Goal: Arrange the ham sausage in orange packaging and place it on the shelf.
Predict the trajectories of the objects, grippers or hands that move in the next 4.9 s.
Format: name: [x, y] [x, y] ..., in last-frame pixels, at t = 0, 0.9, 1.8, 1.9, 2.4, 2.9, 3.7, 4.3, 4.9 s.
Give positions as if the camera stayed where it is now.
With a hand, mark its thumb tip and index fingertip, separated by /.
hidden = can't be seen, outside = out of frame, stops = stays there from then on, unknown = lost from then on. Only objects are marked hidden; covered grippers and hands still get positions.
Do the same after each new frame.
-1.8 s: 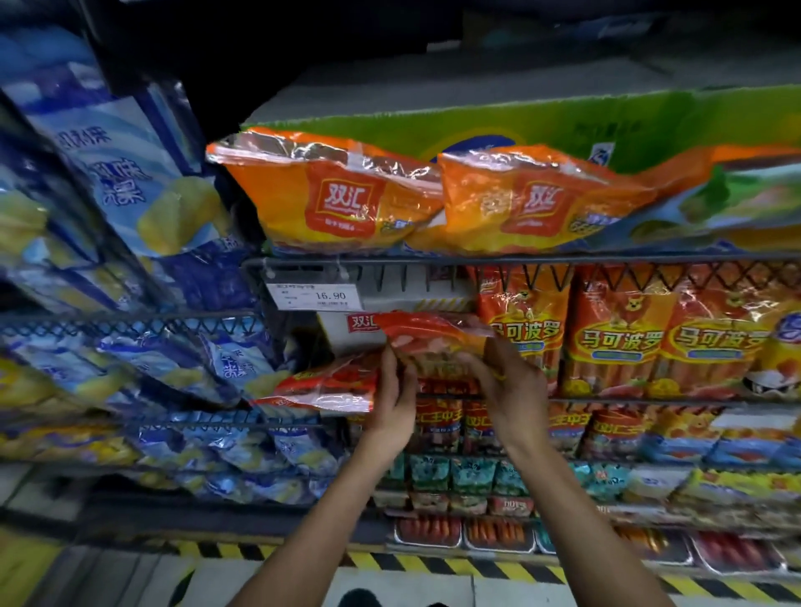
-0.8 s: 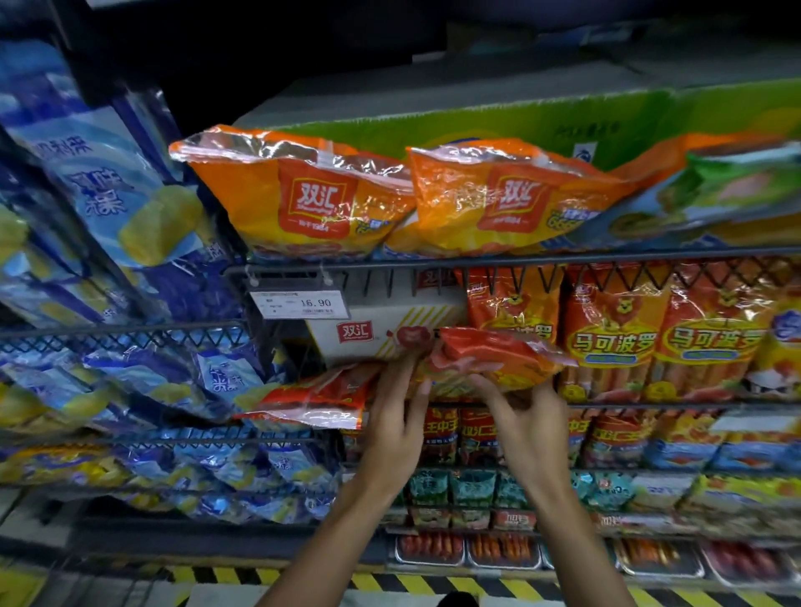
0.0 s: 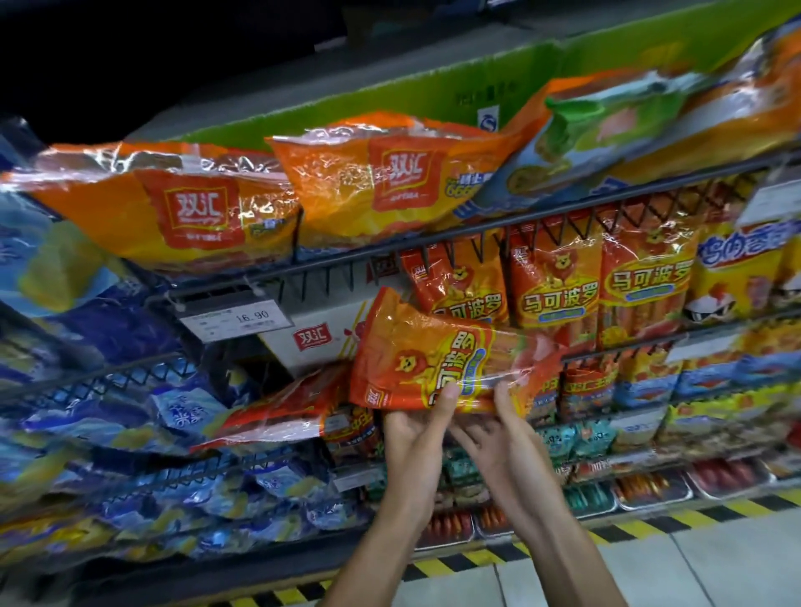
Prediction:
red-orange Marco Polo sausage pack: [448, 363] [422, 383] [387, 335] [385, 339] [379, 325] [374, 315] [371, 329] stops
red-orange Marco Polo sausage pack: [278, 414] [278, 414] [278, 414] [278, 414] [278, 414] [278, 414] [287, 414] [285, 414] [271, 437]
left hand: [454, 389]/[441, 359] [395, 404]/[373, 362] [359, 363]/[334, 327] [365, 368]/[342, 333] [386, 399]/[358, 342] [407, 398]/[390, 337] [294, 460]/[291, 436] [241, 441]/[223, 402] [280, 505]/[283, 456]
right hand: [500, 382]/[462, 376] [450, 400]/[445, 370] [413, 348]/[414, 333] [413, 351]/[419, 321] [413, 375]/[423, 325] [416, 377]/[421, 326] [341, 431]/[339, 373] [310, 421]/[300, 376] [292, 451]/[308, 399]

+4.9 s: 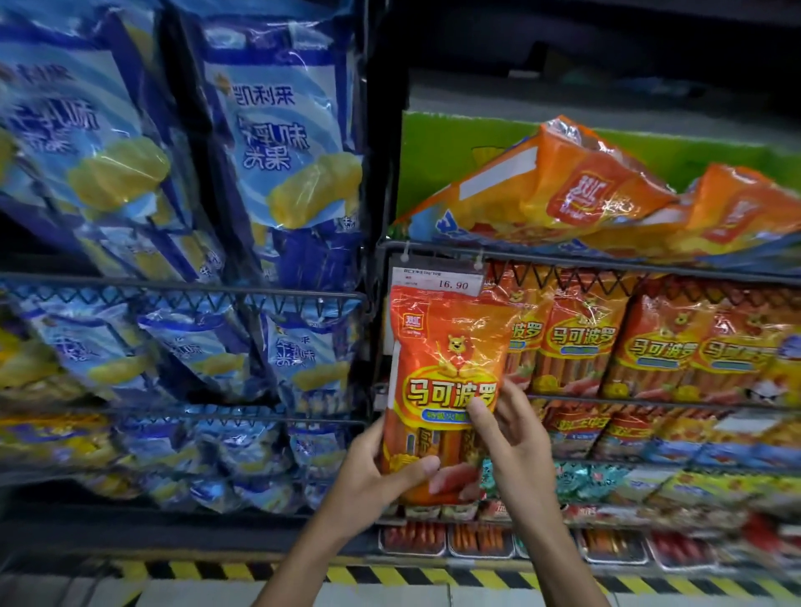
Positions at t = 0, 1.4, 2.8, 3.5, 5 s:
red-orange Marco Polo sausage pack: [444, 394] [433, 341] [429, 326] [428, 330] [424, 334]
left hand: [442, 457]/[426, 416] [417, 363]/[400, 311] [406, 350]/[407, 300] [402, 351]/[399, 304] [438, 399]/[445, 353]
right hand: [472, 411]/[489, 371] [447, 363]/[476, 327] [417, 377]/[435, 332] [417, 382]/[452, 335] [554, 442]/[549, 393]

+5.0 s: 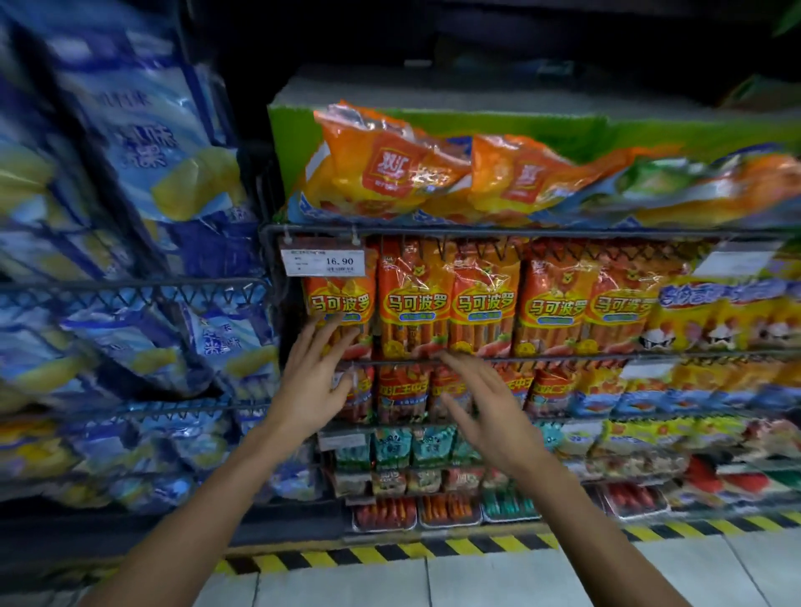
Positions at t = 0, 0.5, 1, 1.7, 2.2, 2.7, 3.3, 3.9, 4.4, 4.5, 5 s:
orange and blue lion sausage pack: [382, 169] [382, 169] [382, 169] [377, 169] [314, 131] [306, 133] [299, 126] [301, 118] [309, 114] [309, 116] [312, 131]
left hand: [351, 370]/[355, 327] [360, 347]/[363, 292] [309, 256]/[287, 169] [323, 208]/[315, 154] [292, 174]/[262, 109] [274, 175]/[250, 118] [268, 168]/[237, 92] [273, 175]/[253, 104] [300, 174]/[295, 95] [298, 171]/[293, 92] [283, 203]/[277, 134]
right hand: [443, 394]/[443, 353] [507, 361]/[493, 297] [410, 306]/[418, 234] [326, 241]/[399, 196] [327, 199]/[370, 131] [331, 180]/[343, 111] [325, 185]/[346, 103] [293, 167]/[336, 99] [291, 161]/[324, 88] [290, 155]/[326, 85] [294, 194]/[339, 113]

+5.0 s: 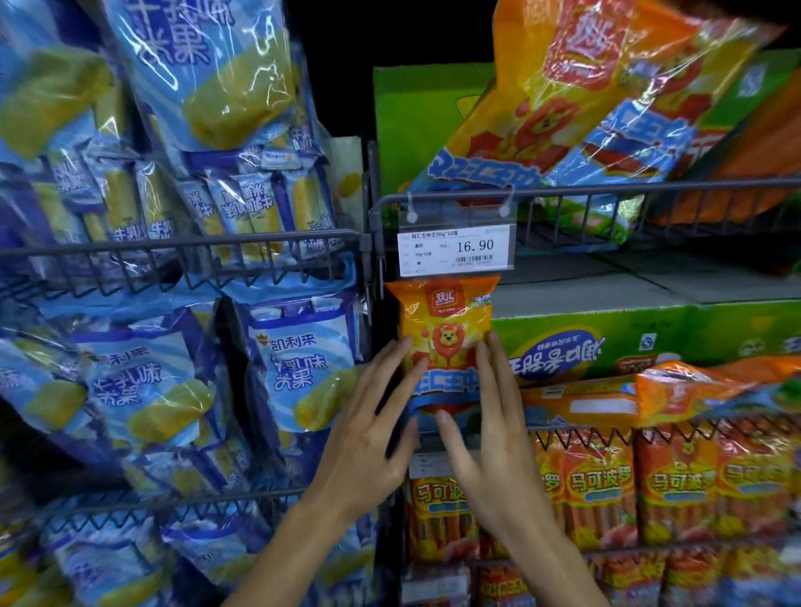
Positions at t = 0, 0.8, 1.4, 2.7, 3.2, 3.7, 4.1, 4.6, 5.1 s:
orange and blue lion sausage pack: [651, 395] [651, 395] [659, 394] [567, 341] [560, 338] [556, 335] [557, 332] [549, 333] [598, 335]
left hand: [419, 413]/[420, 356] [450, 456]/[432, 388] [599, 437]/[602, 379] [531, 366]/[517, 307] unknown
right hand: [438, 410]/[482, 340] [546, 484]/[556, 429] [654, 481]/[680, 413] [593, 352]/[589, 318] [589, 361]/[584, 324] [562, 383]/[594, 328] [554, 404]/[578, 342] [536, 429]/[581, 365] [621, 466]/[634, 412]

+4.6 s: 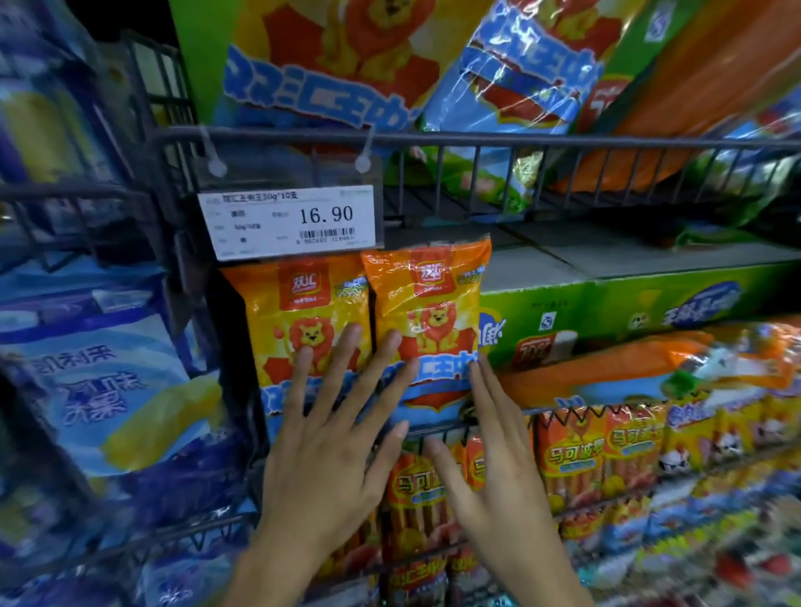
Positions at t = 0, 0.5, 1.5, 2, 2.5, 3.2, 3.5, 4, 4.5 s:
orange and blue lion sausage pack: [607, 373] [607, 373] [633, 354] [575, 332] [655, 380] [622, 504] [652, 375] [616, 308] [571, 332]
left hand: [402, 421]/[404, 352] [406, 421]/[411, 359] [611, 388]/[598, 330] [626, 385]/[575, 352] [553, 451]/[432, 388] [600, 552]/[531, 486] [630, 445]/[553, 398] [594, 342]/[564, 269] [572, 366]/[520, 271]
right hand: [425, 439]/[476, 360] [515, 472]/[530, 408] [651, 444]/[656, 375] [661, 466]/[618, 394] [751, 465]/[666, 413] [723, 570]/[673, 391] [698, 459]/[712, 413] [647, 334]/[651, 287] [595, 339]/[579, 317]

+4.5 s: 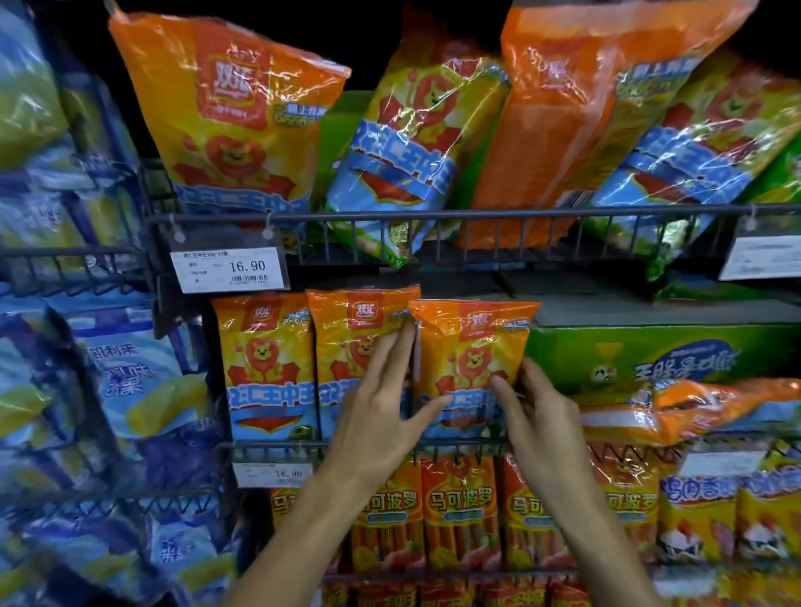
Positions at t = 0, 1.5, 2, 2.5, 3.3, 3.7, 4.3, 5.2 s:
orange and blue lion sausage pack: [469, 369] [459, 362] [453, 357] stops
orange and blue lion sausage pack: [663, 413] [663, 413] [663, 413] [663, 413] [662, 403] [580, 368] [561, 360] [558, 357]
right hand: [496, 379]/[492, 359] [464, 383]/[486, 356] [463, 393]/[492, 345] [568, 486]/[572, 432] [690, 490]/[701, 424] [606, 402]/[613, 354] [582, 375]/[583, 342] [548, 361]/[563, 314]

